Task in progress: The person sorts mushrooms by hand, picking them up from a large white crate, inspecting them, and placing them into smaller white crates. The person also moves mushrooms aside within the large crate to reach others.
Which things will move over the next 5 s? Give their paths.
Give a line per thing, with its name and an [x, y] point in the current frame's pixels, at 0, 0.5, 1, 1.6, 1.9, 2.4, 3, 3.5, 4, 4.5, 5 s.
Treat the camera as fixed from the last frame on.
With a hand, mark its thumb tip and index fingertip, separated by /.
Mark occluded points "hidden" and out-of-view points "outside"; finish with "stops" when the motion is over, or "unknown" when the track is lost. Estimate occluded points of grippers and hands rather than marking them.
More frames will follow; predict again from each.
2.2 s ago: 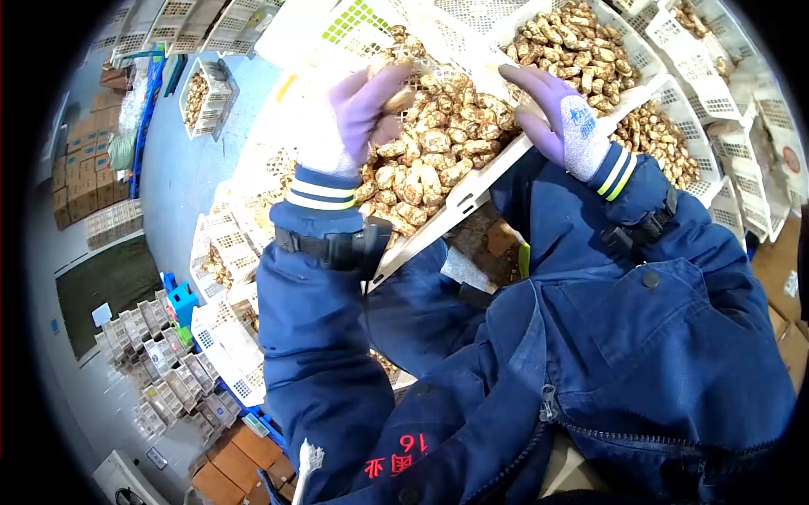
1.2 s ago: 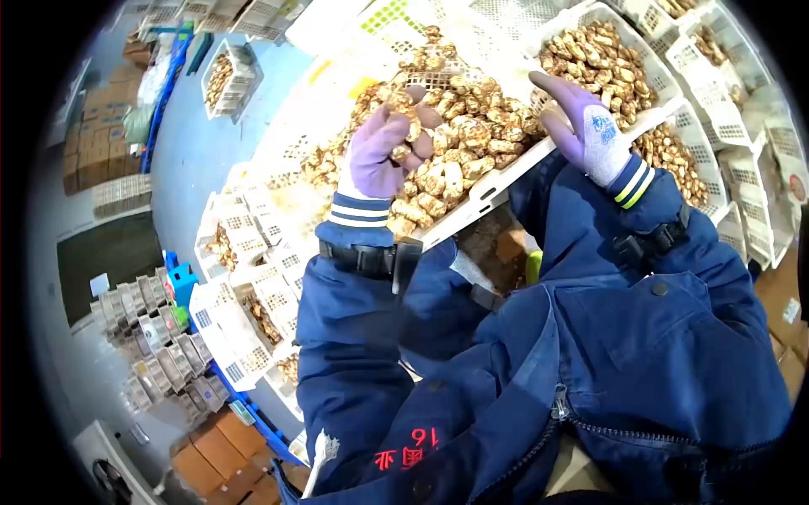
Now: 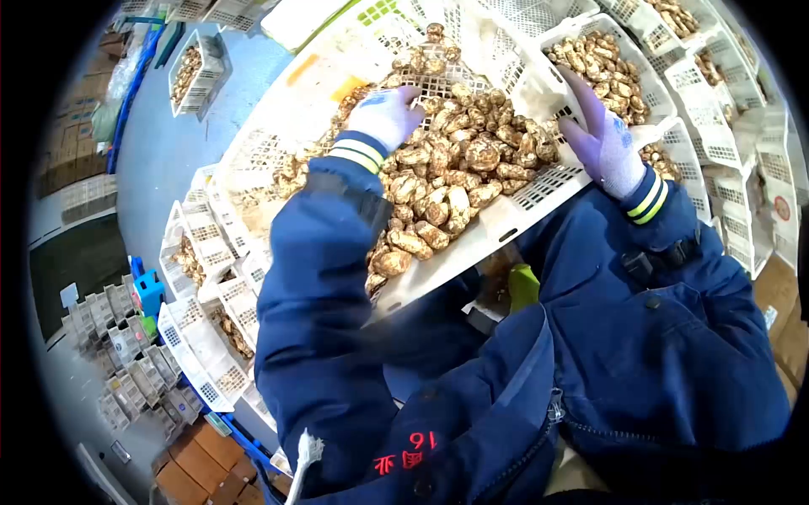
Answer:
large white plastic crate: [411, 151] [414, 142] [412, 148] [402, 169] [401, 157] [402, 161] [414, 148] [416, 150] [419, 143] [428, 144] [505, 162]
handful of brown mushrooms: hidden [368, 101] [364, 140] [378, 147] [383, 149] [349, 157] [401, 113] [391, 117] [380, 122] [366, 128] hidden
left hand: [420, 108]/[413, 91] [353, 90]/[379, 78] [347, 130]/[370, 107] [372, 160]/[361, 154] [405, 160]/[401, 139] [346, 157]/[352, 124] [404, 122]/[403, 115] [425, 155]/[421, 135] [429, 169]/[437, 149] [400, 141]/[391, 130] [704, 116]/[696, 83]

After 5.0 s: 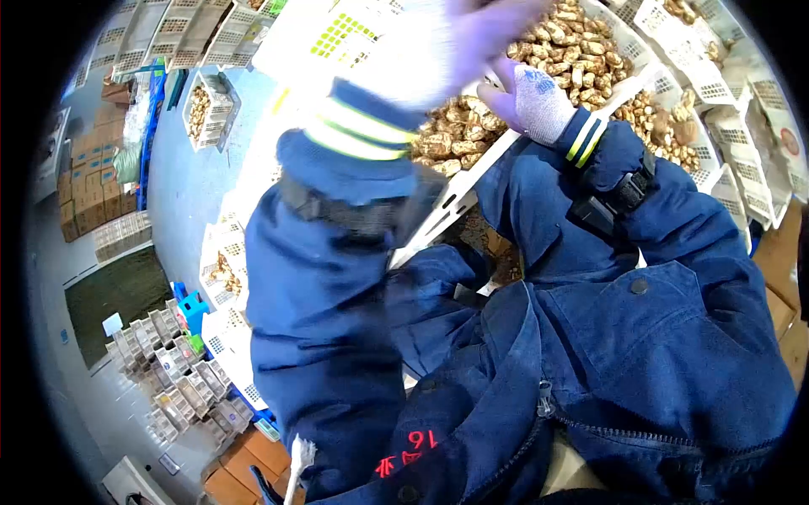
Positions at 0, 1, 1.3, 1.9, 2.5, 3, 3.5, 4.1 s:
large white plastic crate: [436, 139] [370, 144] [368, 146] [370, 145] [368, 141] [370, 138] [349, 136] [373, 120]
handful of brown mushrooms: hidden [323, 125] [315, 131] [299, 143] [311, 149] [320, 154] [544, 22] hidden
left hand: [531, 21]/outside [307, 132]/[321, 113] [405, 145]/[392, 134] [268, 137]/[298, 114] [395, 154]/[373, 153] [310, 135]/[326, 123] [506, 10]/outside [428, 123]/[416, 106]
right hand: [484, 89]/[475, 54] [481, 87]/[474, 47] [480, 86]/[476, 46] [480, 86]/[473, 44] [480, 86]/[476, 45] [478, 86]/[476, 47] [488, 102]/[477, 73] [483, 84]/[476, 45]

